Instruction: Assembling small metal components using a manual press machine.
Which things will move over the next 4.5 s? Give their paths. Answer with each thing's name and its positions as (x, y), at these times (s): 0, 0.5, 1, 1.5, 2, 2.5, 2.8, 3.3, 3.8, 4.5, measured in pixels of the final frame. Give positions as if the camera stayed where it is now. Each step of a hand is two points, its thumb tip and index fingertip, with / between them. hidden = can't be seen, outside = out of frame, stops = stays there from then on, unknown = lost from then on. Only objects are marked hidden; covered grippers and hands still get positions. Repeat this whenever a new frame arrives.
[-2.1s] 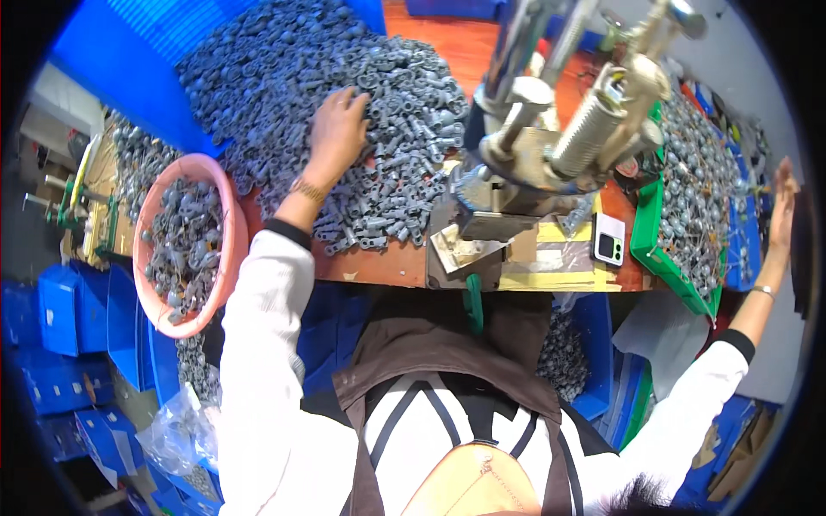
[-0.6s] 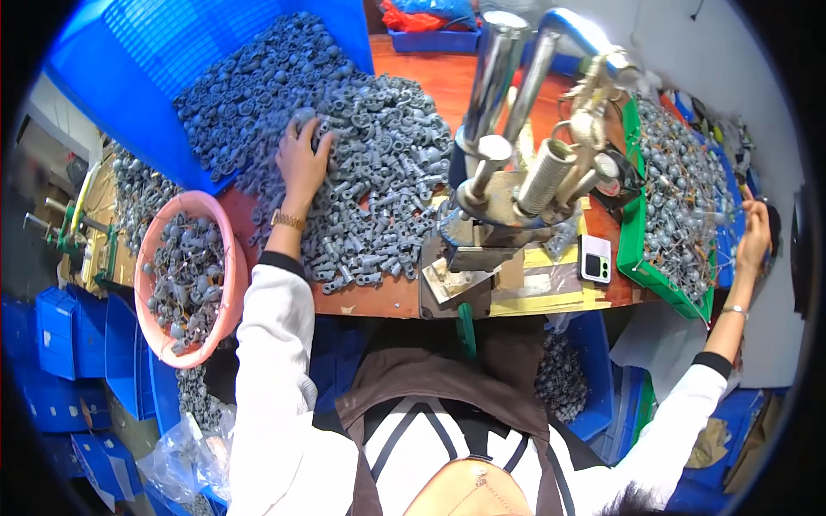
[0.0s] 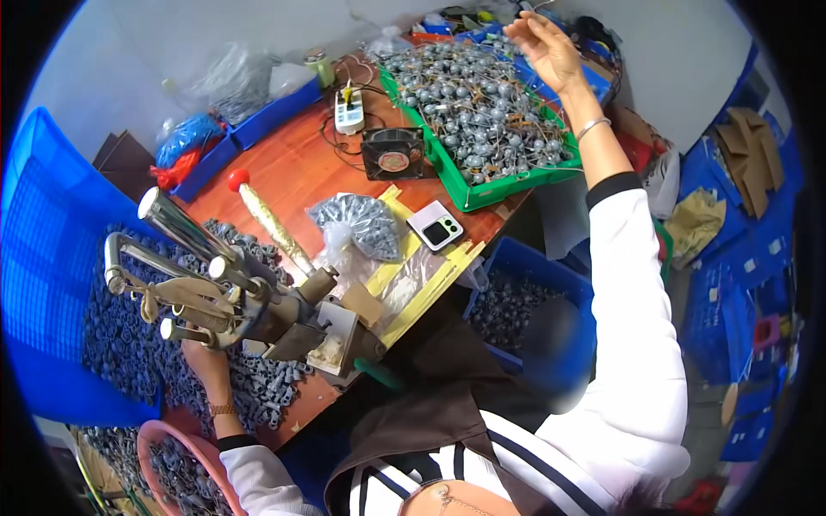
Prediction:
wire with grey ball end: hidden hidden hidden (507, 244) (429, 347) (410, 330) (388, 344) (354, 359) (353, 362) (367, 348)
grey tubular socket housing: hidden hidden hidden hidden hidden hidden (277, 387) (319, 360) (329, 364) (367, 338)
left hand: (215, 337)/(209, 322) (203, 344)/(188, 336) (191, 344)/(187, 338) (327, 366)/(307, 349) (341, 352)/(329, 328) (341, 352)/(329, 342) (291, 380)/(272, 366) (316, 375)/(306, 364) (341, 375)/(325, 360) (307, 400)/(303, 392)
right hand: (525, 29)/(513, 22) (506, 20)/(497, 22) outside (533, 199)/(520, 205) (418, 313)/(411, 314) (404, 322)/(398, 319) (390, 345)/(398, 344) (360, 358)/(371, 357) (359, 364)/(368, 364) (363, 343)/(363, 344)

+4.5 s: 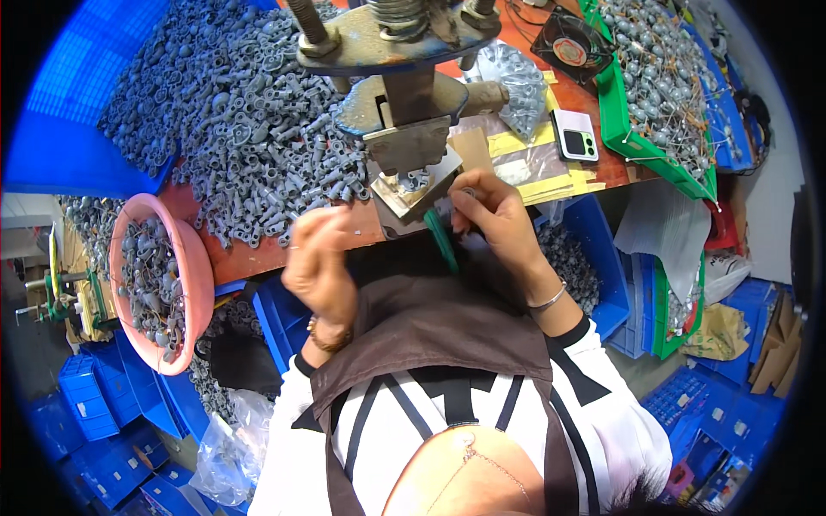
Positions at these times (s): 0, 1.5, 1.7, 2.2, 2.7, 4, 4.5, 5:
press lever with red knob: (466, 13) (466, 13) (466, 13) outside (437, 35) hidden hidden hidden
wire with grey ball end: (452, 206) (401, 195) (410, 195) (400, 189) (377, 213) hidden hidden hidden
wire with grey ball end: hidden hidden hidden hidden hidden hidden (593, 240) (540, 240)
small grey cap: (413, 181) (413, 181) (413, 181) (413, 181) (396, 184) hidden hidden hidden
grey tubular socket housing: (460, 196) (402, 183) (403, 176) (397, 170) (381, 184) hidden hidden hidden
small grey cap: hidden hidden hidden hidden hidden (242, 138) (305, 175) (412, 169)
left hand: (351, 230)/(352, 218) (394, 200)/(396, 181) (394, 195)/(394, 180) (390, 189)/(393, 175) (380, 206)/(376, 209) (251, 136)/(233, 128) (295, 171)/(306, 155) (415, 187)/(412, 175)
right hand: (453, 198)/(450, 200) (411, 201)/(417, 173) (453, 139)/(450, 124) outside (638, 92)/(636, 66) unknown

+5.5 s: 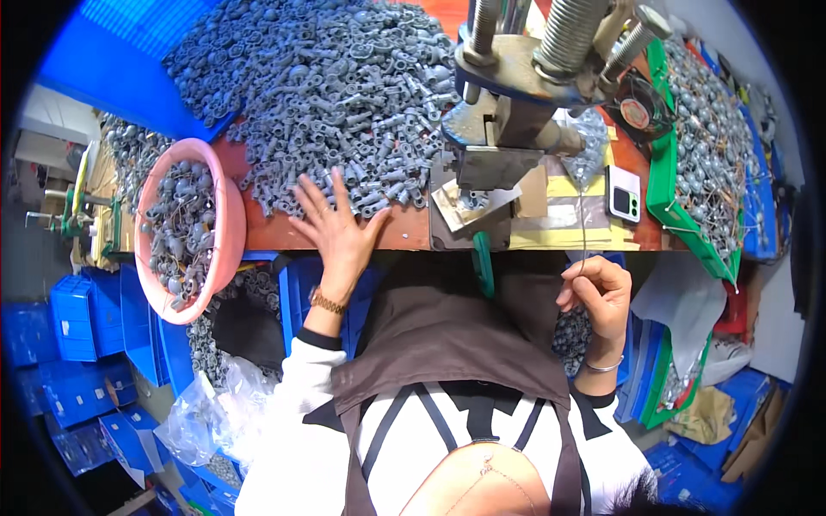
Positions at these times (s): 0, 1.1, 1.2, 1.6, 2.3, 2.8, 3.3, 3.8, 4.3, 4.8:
press lever with red knob: hidden hidden hidden hidden hidden hidden (525, 47) (525, 47) (525, 47) (550, 120)
wire with grey ball end: (582, 261) (566, 274) (573, 271) (583, 263) (472, 244) (470, 231) (494, 237) (470, 242) (457, 216) (458, 213)
grey tubular socket housing: hidden hidden hidden (318, 204) (429, 206) (458, 229) (514, 237) (483, 241) (460, 197) (466, 193)
left hand: (387, 210)/(334, 168) (338, 160)/(285, 153) (336, 166)/(286, 156) (329, 212)/(321, 202) (410, 196)/(437, 181) (451, 229)/(466, 210) (406, 229)/(420, 214) (463, 261)/(470, 233) (453, 209)/(449, 192) (457, 207)/(462, 194)
right hand: (578, 277)/(570, 275) (567, 279)/(562, 288) (575, 277)/(569, 288) (581, 270)/(573, 266) (480, 254)/(487, 272) (470, 246)/(472, 257) (500, 232)/(500, 232) (468, 254)/(472, 238) (470, 217)/(480, 216) (571, 110)/(557, 107)

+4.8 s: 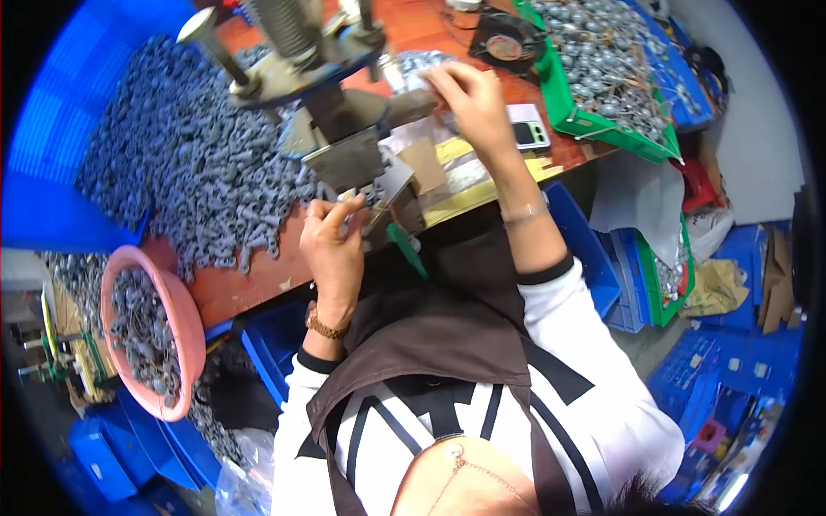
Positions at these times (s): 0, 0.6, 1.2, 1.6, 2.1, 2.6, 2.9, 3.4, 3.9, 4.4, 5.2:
press lever with red knob: (399, 95) (473, 222) hidden hidden hidden hidden hidden hidden hidden hidden (391, 72)
wire with grey ball end: (365, 219) (347, 219) (167, 278) hidden hidden hidden hidden hidden hidden hidden hidden
wire with grey ball end: hidden hidden hidden hidden (566, 189) (472, 244) (462, 233) (471, 214) (414, 246) (379, 243) (372, 257)
small grey cap: (374, 193) (249, 241) (133, 300) hidden hidden hidden hidden hidden hidden hidden hidden
grey tubular socket housing: (364, 197) (349, 205) (131, 307) hidden hidden hidden hidden hidden hidden hidden hidden
small grey cap: hidden hidden hidden hidden (222, 178) (366, 193) stops
grey tubular socket housing: hidden hidden hidden hidden hidden hidden hidden (240, 162) (287, 196) (344, 229) (346, 230)
left hand: (362, 214)/(360, 200) (354, 216)/(340, 199) (130, 342)/(138, 329) (162, 284)/(157, 261) (231, 183)/(220, 167) (374, 210)/(372, 200) (376, 211)/(367, 197) (244, 169)/(235, 154) (268, 194)/(282, 171) (330, 221)/(337, 195) (338, 231)/(339, 198)
right hand: (425, 77)/(414, 81) (475, 265)/(496, 225) (669, 22)/(663, 22) (636, 29)/(628, 24) (596, 207)/(579, 203) (475, 251)/(466, 256) (457, 231)/(436, 227) (476, 222)/(469, 245) (421, 244)/(421, 260) (378, 249)/(392, 272) (375, 262)/(389, 280)

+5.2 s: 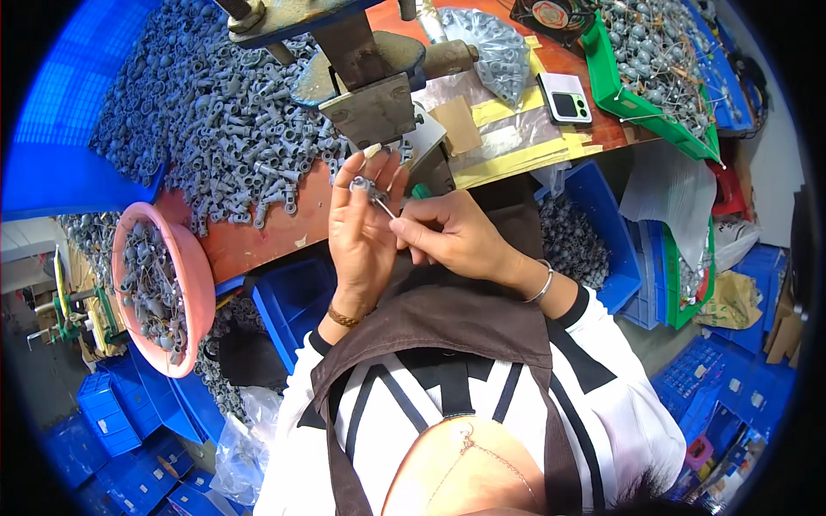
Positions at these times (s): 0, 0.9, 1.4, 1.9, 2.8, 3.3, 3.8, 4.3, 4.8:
press lever with red knob: (429, 18) (429, 18) (429, 18) outside hidden hidden hidden (426, 16) (426, 16)
wire with grey ball end: (395, 219) (399, 204) (390, 176) (378, 171) hidden hidden hidden hidden hidden
wire with grey ball end: hidden hidden hidden hidden hidden hidden hidden (613, 196) (501, 201)
grey tubular socket housing: (368, 188) (406, 193) (387, 158) (384, 155) hidden hidden hidden hidden hidden
small grey cap: hidden hidden hidden hidden hidden (223, 85) (329, 135) (396, 154) (396, 154)
left hand: (359, 189)/(363, 153) (405, 214)/(389, 191) (386, 169)/(379, 154) (384, 171)/(377, 158) (132, 316)/(131, 294) (241, 80)/(227, 78) (340, 145)/(335, 132) (367, 160)/(368, 145) (257, 107)/(258, 94)
right hand: (398, 225)/(411, 246) (403, 195)/(404, 184) (414, 161)/(419, 143) (413, 27)/outside (682, 24)/(687, 31) unknown

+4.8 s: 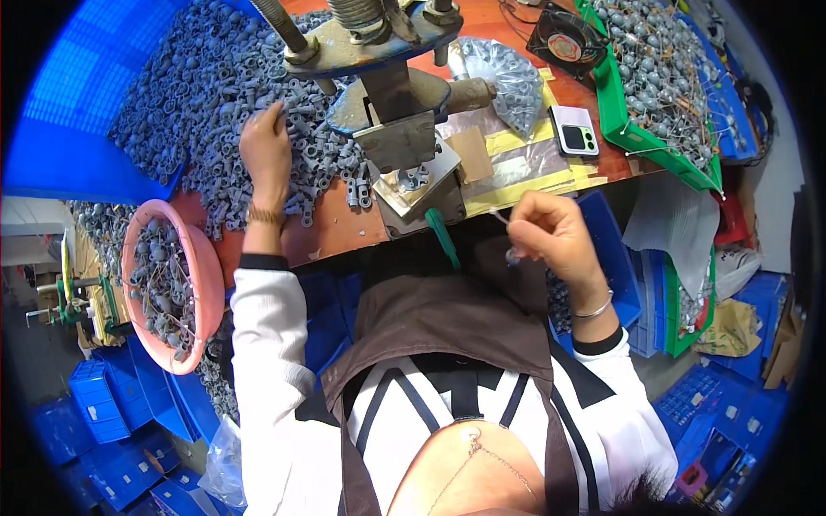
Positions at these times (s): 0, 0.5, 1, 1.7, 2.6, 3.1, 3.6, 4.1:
wire with grey ball end: (511, 228) (421, 216) (415, 226) (417, 222) (418, 221) (428, 239) (435, 206) (414, 198)
grey tubular socket housing: (279, 108) (394, 199) (394, 198) (396, 199) (413, 203) (431, 230) (444, 197) (412, 178)
left hand: (283, 118)/(286, 105) (373, 207)/(383, 191) (398, 216)/(385, 211) (403, 213)/(381, 198) (420, 228)/(403, 195) (424, 238)/(424, 230) (386, 222)/(365, 200) (404, 192)/(394, 181)
right hand: (512, 227)/(520, 235) (427, 222)/(438, 230) (420, 228)/(433, 245) (425, 224)/(432, 241) (426, 218)/(425, 230) (446, 228)/(440, 234) (442, 200)/(442, 194) (425, 191)/(431, 166)

